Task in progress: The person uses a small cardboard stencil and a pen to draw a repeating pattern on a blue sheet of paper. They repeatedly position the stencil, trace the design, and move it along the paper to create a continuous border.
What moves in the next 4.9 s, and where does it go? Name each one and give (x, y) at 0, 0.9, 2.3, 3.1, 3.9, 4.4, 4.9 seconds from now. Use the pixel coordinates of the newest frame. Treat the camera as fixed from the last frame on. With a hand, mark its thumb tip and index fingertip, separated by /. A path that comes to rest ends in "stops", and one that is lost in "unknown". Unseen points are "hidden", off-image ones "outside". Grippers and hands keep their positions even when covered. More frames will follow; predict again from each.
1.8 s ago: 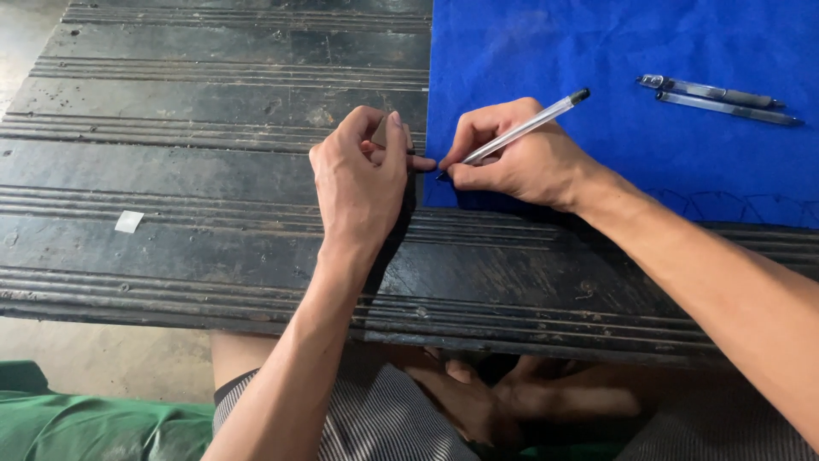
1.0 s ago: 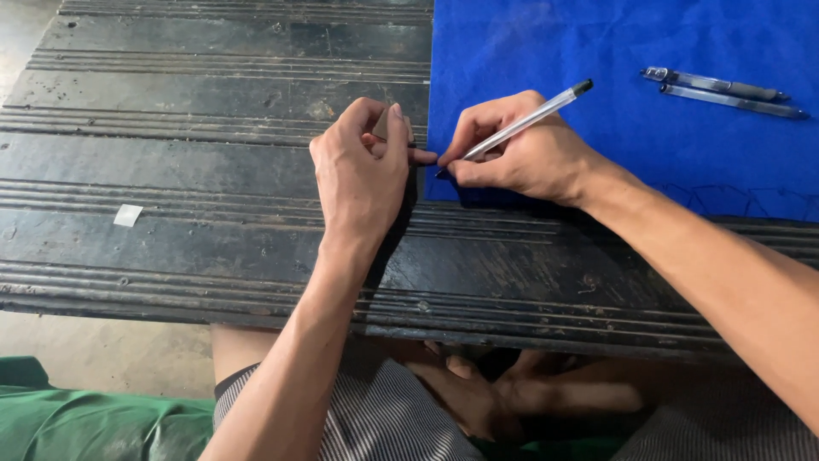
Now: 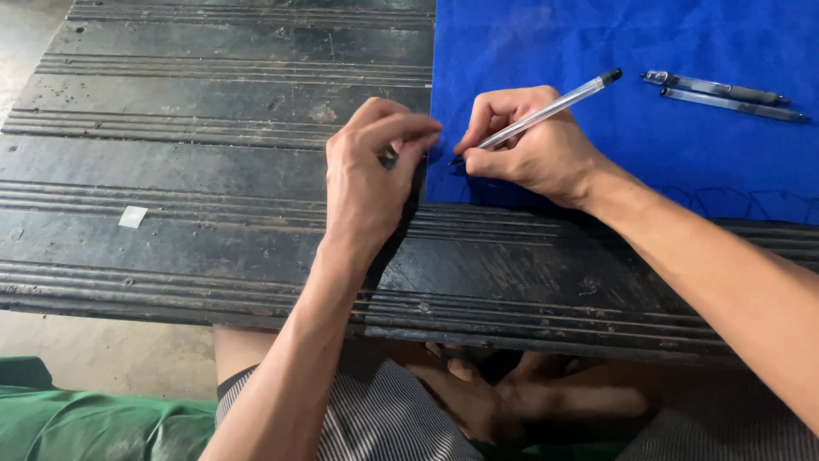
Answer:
clear ballpoint pen with black end: (536, 117) (516, 132) (519, 132) (517, 139) stops
small brown cardboard stencil: (398, 143) (424, 148) (426, 149) (425, 148) (418, 155) stops
left hand: (435, 134)/(442, 129) (435, 163)/(439, 140) (436, 163)/(442, 138) (435, 163)/(441, 137) (430, 180)/(434, 140) stops
right hand: (460, 159)/(464, 146) (448, 176)/(444, 165) (448, 177)/(447, 166) (448, 185)/(444, 171) stops

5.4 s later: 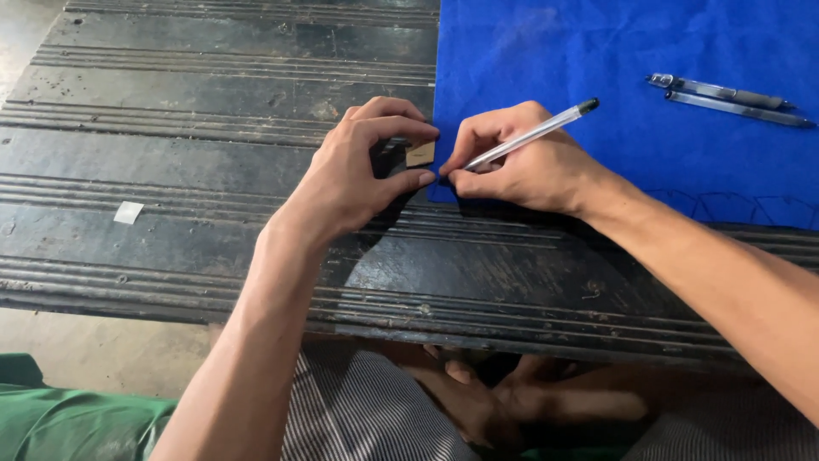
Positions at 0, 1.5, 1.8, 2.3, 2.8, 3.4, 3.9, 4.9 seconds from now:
clear ballpoint pen with black end: (521, 140) (581, 149) (577, 165) (575, 168) (571, 175) (569, 181) (567, 183) (571, 173)
small brown cardboard stencil: (420, 154) (414, 161) (412, 163) (410, 167) stops
left hand: (432, 180)/(435, 139) (433, 173)/(437, 142) (448, 177)/(442, 144) (449, 182)/(451, 155) stops
right hand: (445, 184)/(447, 172) (494, 171)/(502, 169) (489, 180)/(506, 182) (488, 181)/(507, 186) (483, 186)/(503, 189) (483, 191)/(505, 195) (485, 187)/(508, 196) (484, 176)/(510, 189)

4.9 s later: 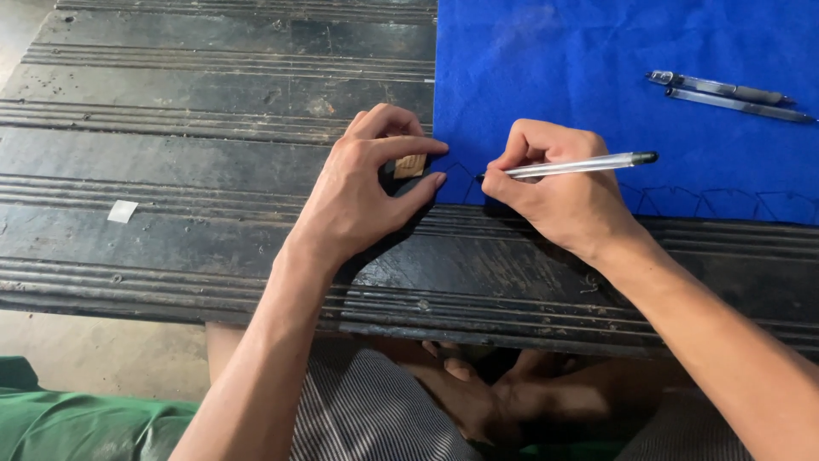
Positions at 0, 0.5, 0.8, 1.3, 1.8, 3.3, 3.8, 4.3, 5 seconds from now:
clear ballpoint pen with black end: (568, 166) (565, 166) (609, 148) (618, 152) (619, 149) (593, 167) (588, 130) (557, 156) (532, 165)
small brown cardboard stencil: (409, 165) (410, 164) (411, 163) (418, 164) (435, 145) (427, 146) (491, 121) (479, 133) (465, 147)
left hand: (445, 176)/(447, 151) (445, 177)/(448, 151) (442, 171)/(448, 150) (438, 177)/(448, 123) (460, 162)/(437, 57) (452, 152)/(445, 102) (491, 135)/(475, 20) (473, 115)/(452, 23) (466, 133)/(453, 64)
right hand: (481, 171)/(507, 184) (478, 173)/(500, 180) (521, 133)/(535, 146) (542, 137)/(541, 138) (544, 127)/(547, 129) (536, 136)/(528, 117) (520, 100)/(514, 65) (505, 142)/(493, 113) (484, 156)/(479, 139)

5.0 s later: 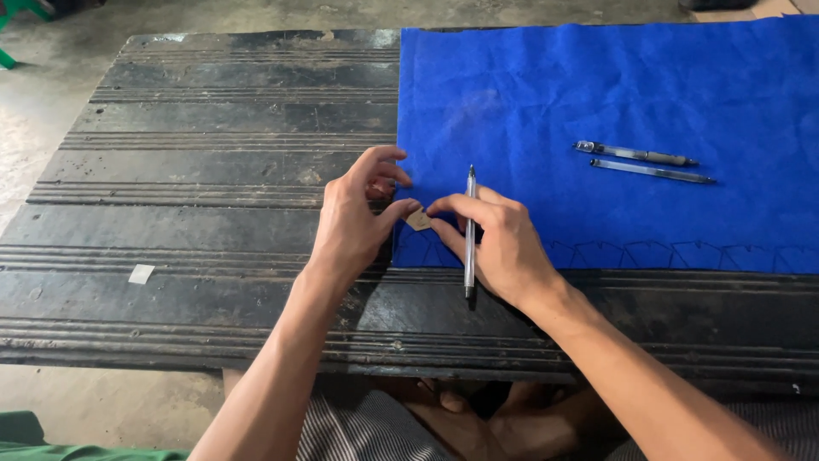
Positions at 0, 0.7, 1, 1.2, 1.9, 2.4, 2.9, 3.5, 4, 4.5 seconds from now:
clear ballpoint pen with black end: (471, 232) (466, 227) (466, 226) (465, 225) (465, 224) (468, 221) (485, 230) (493, 243) (487, 234) (466, 244)
left hand: (420, 207)/(406, 157) (417, 204)/(406, 164) (383, 182)/(384, 148) (398, 191)/(386, 154) (416, 205)/(395, 159) (417, 206)/(394, 163) (414, 216)/(419, 211) (425, 234)/(412, 211) (421, 235)/(402, 189) (419, 235)/(397, 197)
right hand: (434, 226)/(428, 213) (432, 219)/(423, 204) (430, 217)/(421, 203) (431, 218)/(421, 203) (433, 216)/(426, 203) (431, 216)/(429, 205) (461, 213)/(440, 205) (457, 226)/(447, 198) (448, 220)/(445, 201) (428, 231)/(412, 221)

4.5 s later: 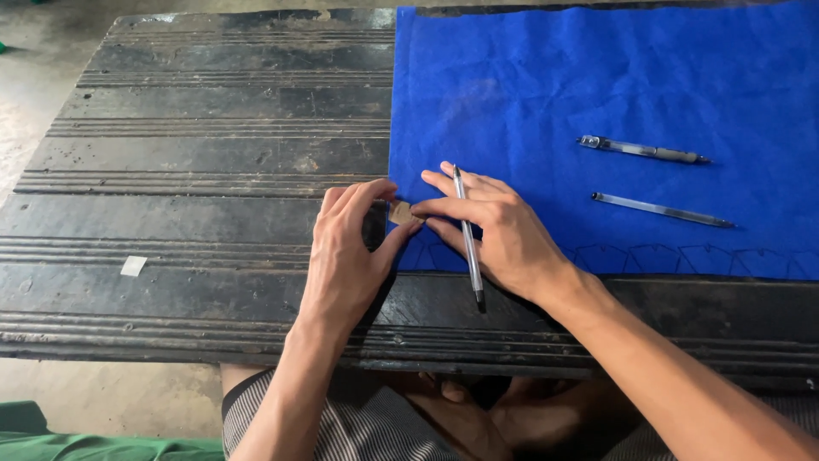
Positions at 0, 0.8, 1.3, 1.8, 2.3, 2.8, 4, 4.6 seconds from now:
left hand: (420, 226)/(397, 186) (418, 232)/(375, 182) (419, 232)/(372, 170) (416, 231)/(361, 164) (417, 231)/(361, 166) (400, 210)/(403, 210) (412, 220)/(392, 200) (398, 214)/(391, 211)

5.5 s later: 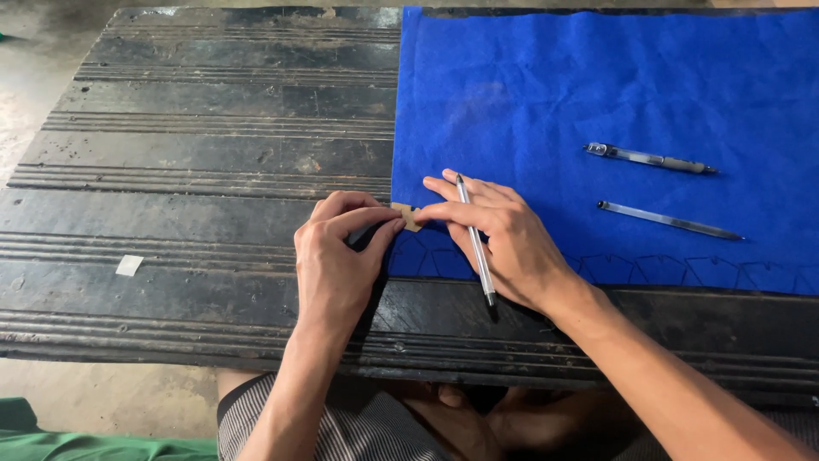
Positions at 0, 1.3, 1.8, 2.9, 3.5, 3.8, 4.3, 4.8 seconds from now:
left hand: (401, 221)/(399, 215) (399, 220)/(388, 212) (360, 203)/(365, 197) (407, 251)/(390, 218) (404, 239)/(396, 231) (412, 230)/(394, 233) (404, 233)/(396, 232) (412, 239)/(382, 190)
right hand: (451, 219)/(418, 217) (449, 223)/(416, 221) (454, 222)/(417, 221) (450, 231)/(413, 227) (451, 232)/(413, 227) (448, 234)/(417, 226) stops

